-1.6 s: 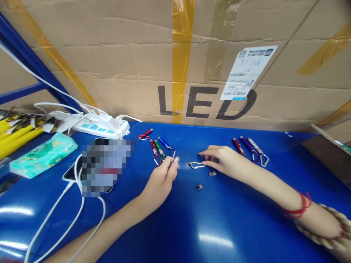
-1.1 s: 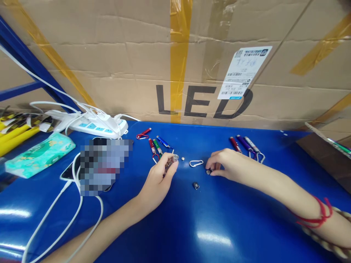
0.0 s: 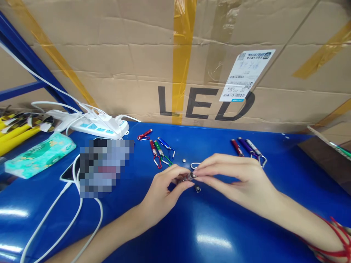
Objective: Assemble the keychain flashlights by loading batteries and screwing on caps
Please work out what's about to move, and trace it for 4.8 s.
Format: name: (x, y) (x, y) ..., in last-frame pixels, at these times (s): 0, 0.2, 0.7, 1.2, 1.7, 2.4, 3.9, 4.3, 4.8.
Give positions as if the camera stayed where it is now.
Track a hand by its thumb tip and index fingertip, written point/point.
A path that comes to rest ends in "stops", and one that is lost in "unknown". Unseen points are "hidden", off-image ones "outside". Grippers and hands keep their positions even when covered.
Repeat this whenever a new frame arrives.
silver flashlight body: (185, 178) (183, 178) (181, 173) (184, 175) (185, 182) (179, 170) (180, 170) (182, 172) (182, 176)
silver button battery: (214, 176) (214, 176) (206, 176) (201, 180) (192, 179) hidden hidden hidden hidden
silver button battery: (184, 161) (184, 161) (184, 161) (184, 161) (184, 161) (184, 161) (190, 170) (191, 167) (192, 172)
left hand: (192, 180)/(194, 180) (192, 181)/(194, 182) (184, 172)/(185, 173) (189, 177)/(189, 178) (192, 184)/(195, 186) (183, 172)/(187, 173) (184, 173)/(187, 173) (186, 174)/(189, 174) (188, 178)/(193, 178)
right hand: (203, 174)/(195, 178) (198, 183)/(190, 182) (209, 176)/(206, 177) (200, 182)/(202, 182) (194, 184)/(195, 182) (190, 167)/(183, 157) (192, 174)/(194, 173) (194, 166)/(193, 168) (195, 172)/(189, 175)

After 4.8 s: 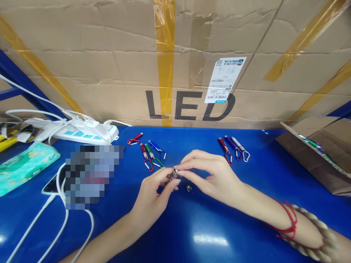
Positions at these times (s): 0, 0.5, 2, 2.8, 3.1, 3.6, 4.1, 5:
silver flashlight body: (172, 176) (168, 170) (183, 190) (192, 204) (195, 207) (197, 206) (195, 208) (195, 202)
metal flashlight end cap: (189, 188) hidden (194, 187) (202, 204) (202, 208) (203, 205) (202, 208) (200, 199)
left hand: (177, 178)/(182, 177) (173, 172)/(176, 172) (186, 192)/(190, 192) (191, 201)/(196, 207) (190, 205)/(192, 211) (190, 203)/(198, 202) (191, 204)/(197, 208) (193, 203)/(197, 199)
right hand: (182, 171)/(177, 174) (184, 189)/(183, 177) (199, 193)/(188, 185) (197, 201)/(202, 204) (200, 203)/(202, 213) (202, 214)/(207, 214) (196, 211)/(205, 221) (197, 199)/(201, 223)

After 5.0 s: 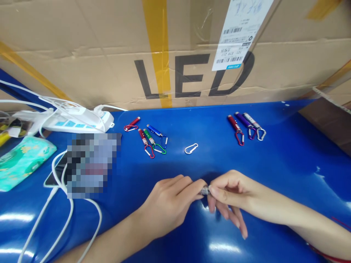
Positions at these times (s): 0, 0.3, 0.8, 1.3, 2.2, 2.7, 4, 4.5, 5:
silver flashlight body: (203, 191) (199, 185) (182, 170) (187, 177) (188, 177) (194, 184) (200, 191) (204, 198) (201, 192)
metal flashlight end cap: (209, 190) (208, 185) (209, 156) (211, 159) (204, 172) (213, 170) (208, 191) (210, 198) (207, 192)
left hand: (200, 192)/(204, 188) (197, 185)/(202, 184) (182, 173)/(187, 171) (189, 179)/(194, 178) (190, 180)/(194, 179) (197, 187)/(202, 184) (199, 191)/(202, 190) (199, 196)/(200, 199) (187, 185)/(200, 186)
right hand: (206, 191)/(211, 214) (205, 188)/(212, 207) (207, 166)/(203, 157) (212, 161)/(210, 161) (205, 176)/(203, 175) (211, 170)/(213, 172) (207, 190)/(214, 196) (210, 194)/(212, 213) (201, 195)/(211, 215)

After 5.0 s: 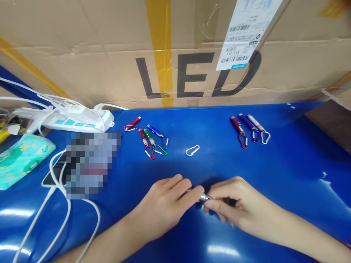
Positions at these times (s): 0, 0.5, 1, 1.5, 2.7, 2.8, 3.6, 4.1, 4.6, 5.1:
silver flashlight body: (202, 197) (197, 191) (196, 191) (198, 192) (200, 199) (200, 200) (198, 197) (199, 200) (198, 196) (182, 174)
metal flashlight end cap: (208, 198) (203, 191) (203, 191) (205, 193) (205, 200) (204, 200) (203, 196) (202, 200) (205, 196) (187, 161)
left hand: (188, 190)/(201, 191) (194, 189)/(199, 190) (195, 190)/(201, 194) (197, 192)/(205, 194) (194, 197)/(203, 201) (197, 197)/(205, 202) (198, 197)/(205, 205) (193, 197)/(200, 205) (200, 195)/(209, 202) (186, 176)/(192, 175)
right hand: (202, 200)/(212, 221) (201, 197)/(205, 197) (215, 190)/(205, 197) (212, 190)/(206, 196) (196, 208)/(210, 209) (197, 209)/(211, 210) (194, 202)/(209, 213) (196, 193)/(208, 219) (200, 196)/(211, 218) (202, 173)/(199, 171)

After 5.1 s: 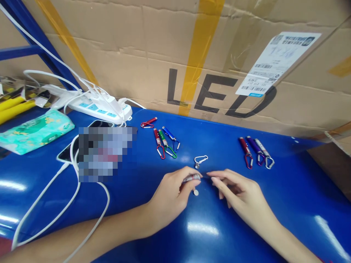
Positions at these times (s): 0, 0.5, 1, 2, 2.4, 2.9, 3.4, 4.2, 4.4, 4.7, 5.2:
silver flashlight body: (192, 178) (190, 175) (200, 189) (194, 182) (194, 181) (197, 185) (198, 183) (205, 199) (207, 203) (210, 200) (204, 195)
metal flashlight end cap: (197, 166) (197, 166) (197, 166) (198, 166) (203, 174) (209, 182) (217, 181) (212, 200) (212, 204) (213, 201) (213, 196)
silver button battery: (196, 192) (196, 196) (213, 192) hidden hidden hidden hidden hidden hidden hidden hidden
left hand: (197, 179)/(202, 180) (194, 177)/(196, 174) (206, 192)/(212, 191) (201, 184)/(204, 185) (200, 183)/(204, 183) (201, 188)/(206, 188) (200, 184)/(210, 184) (209, 199)/(208, 203) (207, 202)/(207, 205) (207, 199)/(213, 197) (208, 195)/(215, 197)
right hand: (212, 180)/(207, 179) (201, 201)/(193, 197) (221, 196)/(214, 190) (204, 184)/(197, 165) (210, 182)/(202, 174) (210, 185)/(208, 182) (216, 185)/(213, 179) (209, 197)/(212, 213) (210, 202)/(214, 223) (208, 200)/(212, 219) (209, 199)/(218, 215)

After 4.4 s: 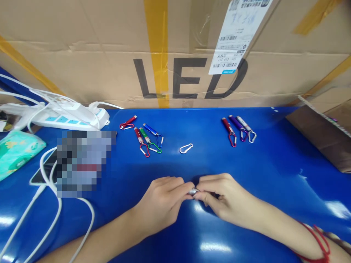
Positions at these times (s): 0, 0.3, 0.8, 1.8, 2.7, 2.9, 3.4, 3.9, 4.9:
silver flashlight body: (192, 191) (194, 188) (188, 184) (177, 180) (178, 171) (176, 168) (171, 161) (175, 171) (178, 170)
metal flashlight end cap: (197, 191) (199, 188) (198, 184) (188, 178) (185, 170) (182, 167) (177, 161) (181, 171) (183, 170)
left hand: (191, 191)/(194, 193) (191, 188)/(198, 184) (192, 184)/(199, 184) (183, 181)/(177, 186) (178, 171)/(185, 169) (176, 168)/(183, 167) (171, 162)/(177, 160) (174, 172)/(180, 175) (176, 169)/(175, 177)
right hand: (194, 190)/(201, 209) (193, 188)/(199, 205) (193, 187)/(205, 200) (188, 172)/(190, 182) (181, 174)/(189, 177) (178, 169)/(186, 174) (189, 157)/(181, 161) (184, 165)/(183, 171) (180, 173)/(183, 173)

